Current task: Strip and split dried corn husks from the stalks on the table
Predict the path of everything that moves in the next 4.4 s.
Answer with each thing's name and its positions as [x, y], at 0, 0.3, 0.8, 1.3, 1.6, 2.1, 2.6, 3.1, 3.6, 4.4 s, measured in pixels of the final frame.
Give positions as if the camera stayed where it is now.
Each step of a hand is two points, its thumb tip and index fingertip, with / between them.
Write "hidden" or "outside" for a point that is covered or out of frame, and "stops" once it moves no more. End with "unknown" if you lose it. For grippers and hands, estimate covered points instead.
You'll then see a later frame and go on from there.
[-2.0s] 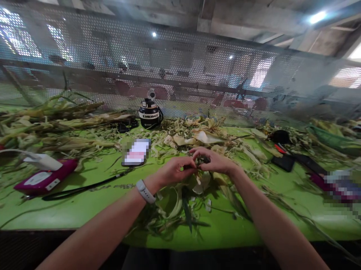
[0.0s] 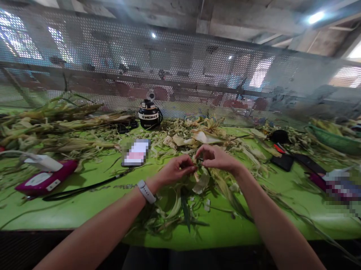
small dried corn husk piece: [196, 170] [197, 170] [196, 169] [194, 170] [194, 170] [191, 170] stops
left hand: [197, 169]/[192, 171] [197, 168]/[194, 170] [196, 165]/[192, 167] [195, 162]/[191, 164] [195, 163]/[193, 164] [196, 164]/[195, 164] [193, 164]/[192, 155] [192, 165]/[193, 158] [192, 164]/[191, 163] [192, 162]/[190, 164]
right hand: [204, 165]/[197, 158] [199, 168]/[193, 161] [198, 162]/[196, 159] [194, 169]/[195, 165] [194, 169]/[194, 165] [193, 170]/[194, 166] [190, 166]/[193, 166] [191, 165]/[196, 165] [193, 163]/[196, 164] [193, 166]/[196, 168]

